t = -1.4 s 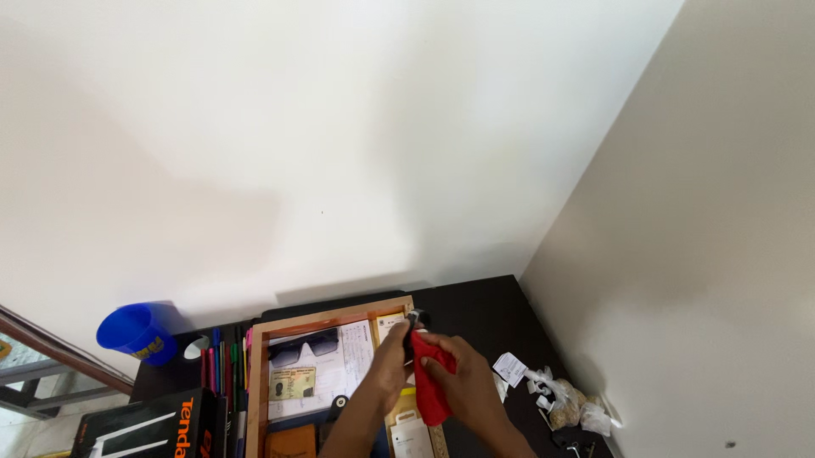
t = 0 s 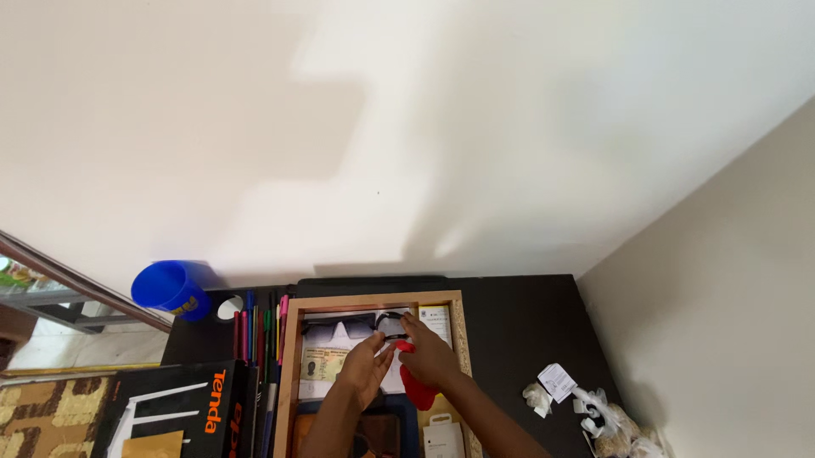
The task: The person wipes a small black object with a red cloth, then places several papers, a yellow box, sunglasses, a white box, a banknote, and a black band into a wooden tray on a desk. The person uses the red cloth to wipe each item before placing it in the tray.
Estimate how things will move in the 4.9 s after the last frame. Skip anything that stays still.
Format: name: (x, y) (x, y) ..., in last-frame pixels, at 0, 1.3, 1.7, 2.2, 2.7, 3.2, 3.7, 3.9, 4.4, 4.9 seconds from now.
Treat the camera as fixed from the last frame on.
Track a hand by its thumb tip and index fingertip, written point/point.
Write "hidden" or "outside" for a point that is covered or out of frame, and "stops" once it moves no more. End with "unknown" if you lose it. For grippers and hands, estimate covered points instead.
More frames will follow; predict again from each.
red cloth: (416, 385) (400, 411) (399, 405) (404, 404) (406, 404) (409, 402) (411, 403) (411, 404) (408, 407) (396, 421)
black wristwatch: (392, 327) (375, 365) (376, 350) (379, 352) stops
left hand: (375, 334)/(383, 337) (358, 374)/(367, 373) (359, 359)/(366, 356) (341, 339)/(343, 335) (339, 331)/(328, 318) (347, 327)/(346, 314) (351, 324)/(346, 307) (350, 322)/(348, 304) (339, 330)/(340, 316) (361, 385)/(334, 369)
right hand: (403, 357)/(404, 320) (387, 384)/(388, 356) (388, 373)/(389, 342) (394, 371)/(396, 341) (397, 370)/(398, 340) (402, 368)/(403, 338) (402, 368)/(403, 338) (404, 369)/(404, 340) (400, 374)/(401, 348) (383, 389)/(385, 355)

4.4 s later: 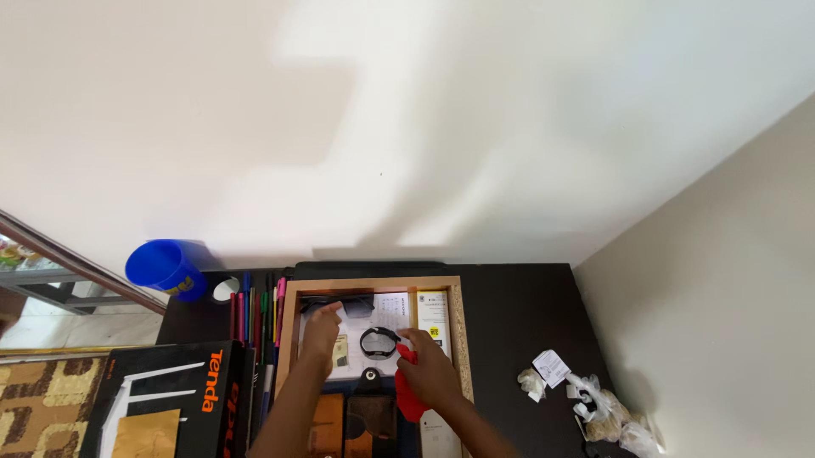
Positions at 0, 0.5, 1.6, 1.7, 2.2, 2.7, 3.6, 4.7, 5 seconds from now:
red cloth: (407, 396) (395, 409) (393, 408) (393, 408) (386, 401) (381, 402) (383, 401) (454, 294) (531, 307)
black wristwatch: (379, 342) (377, 344) (374, 342) (374, 341) (368, 337) (361, 338) (361, 333) (364, 339) (364, 339)
yellowish ID card: (340, 350) (311, 357) (319, 337) stops
left hand: (338, 318)/(338, 304) (359, 373)/(332, 357) (345, 356)/(330, 342) (351, 360)/(337, 346) (348, 360)/(343, 358) (347, 361)/(340, 356) (343, 359)/(338, 353) (437, 265)/(438, 267) (526, 324)/(524, 316)
right hand: (400, 363)/(400, 337) (382, 378)/(384, 344) (381, 380)/(383, 348) (380, 379)/(381, 347) (379, 368)/(374, 347) (370, 369)/(367, 347) (373, 368)/(373, 336) (447, 303)/(448, 295) (534, 304)/(541, 296)

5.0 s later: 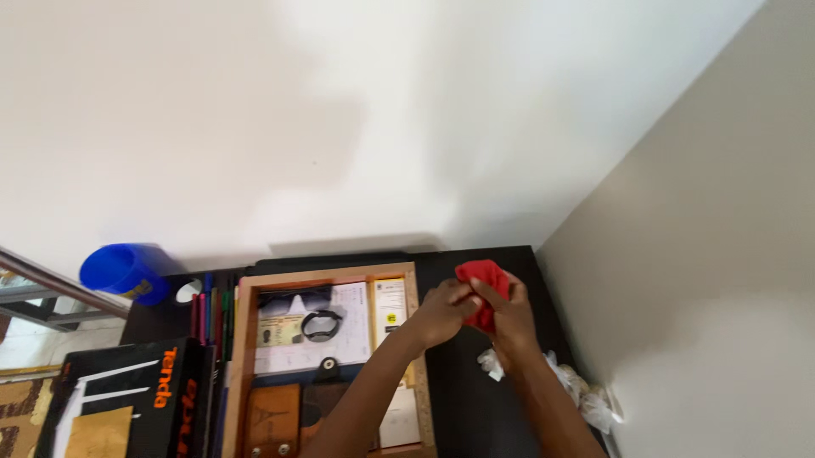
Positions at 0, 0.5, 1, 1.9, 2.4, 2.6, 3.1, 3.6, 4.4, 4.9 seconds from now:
red cloth: (481, 282) (539, 332) (586, 372) (444, 338) (333, 378) (314, 386) (292, 410) (300, 380) (467, 352) (458, 326)
small clear bag with tan contents: (569, 385) (555, 394) (555, 369) (396, 331) (310, 334) (298, 340) (296, 364) (303, 354) (287, 367) (287, 367)
small clear bag with tan contents: (596, 408) (596, 408) (596, 408) (596, 408) (596, 408) (596, 408) (596, 408) (596, 408) (596, 408) (583, 386)
left hand: (475, 299)/(477, 292) (512, 314)/(506, 311) (494, 317)/(486, 315) (395, 318)/(404, 332) (323, 326)/(311, 330) (305, 349)/(296, 328) (282, 376)/(298, 340) (292, 370)/(296, 344) (384, 361)/(404, 344) (465, 366)/(481, 350)
right hand: (482, 279)/(493, 271) (554, 361)/(562, 357) (556, 345)/(573, 359) (436, 313)/(414, 292) (319, 358)/(328, 341) (301, 361)/(302, 353) (293, 380)/(294, 367) (301, 363)/(312, 347) (486, 332)/(480, 333) (569, 395)/(596, 387)

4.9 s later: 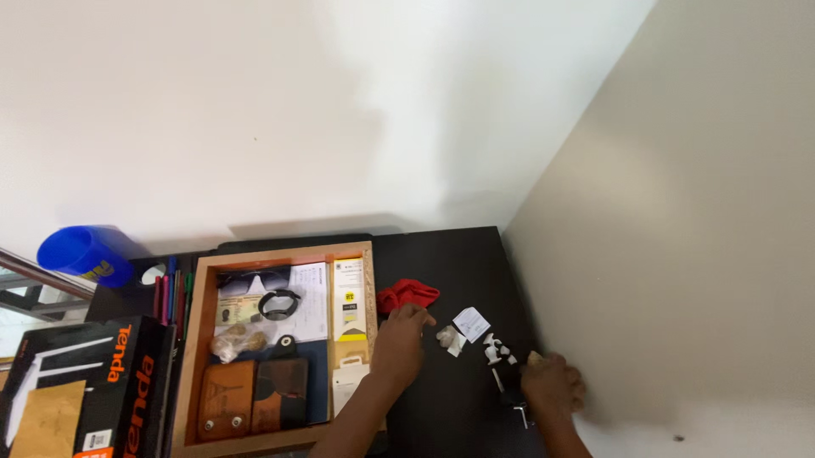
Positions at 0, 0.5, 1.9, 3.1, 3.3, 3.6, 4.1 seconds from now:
small clear bag with tan contents: (537, 361) (538, 334) (302, 337) (296, 332) stops
left hand: (414, 342)/(430, 326) (428, 345)/(438, 333) (307, 334)/(293, 326) (297, 349)/(290, 327) (304, 352)/(299, 327) (301, 349)/(297, 329) (300, 342)/(295, 328)
right hand: (525, 372)/(553, 363) (539, 334)/(539, 330) (300, 340)/(313, 329) (315, 347)/(325, 320) (321, 346)/(327, 317) (318, 353)/(325, 324) (317, 355)/(326, 324)

